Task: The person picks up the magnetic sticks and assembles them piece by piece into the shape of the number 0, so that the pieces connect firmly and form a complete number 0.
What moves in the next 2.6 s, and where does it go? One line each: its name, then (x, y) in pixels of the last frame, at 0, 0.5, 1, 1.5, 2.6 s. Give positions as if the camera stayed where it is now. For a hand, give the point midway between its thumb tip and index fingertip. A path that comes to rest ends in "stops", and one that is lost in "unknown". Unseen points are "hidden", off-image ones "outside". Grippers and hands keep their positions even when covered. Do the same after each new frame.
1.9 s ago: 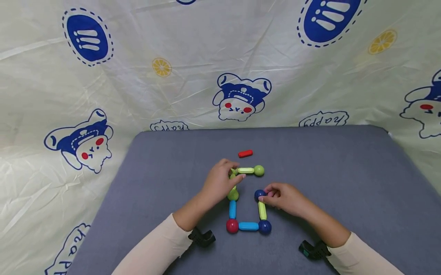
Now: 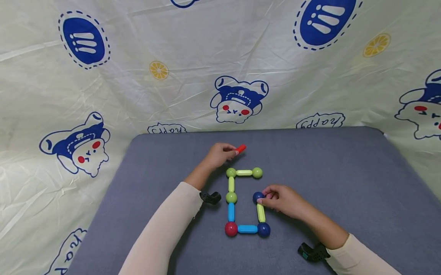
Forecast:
red magnetic stick: (240, 150) (241, 153) (251, 170) (258, 182) (257, 183)
left hand: (245, 152) (247, 155) (260, 173) (265, 184) (262, 183)

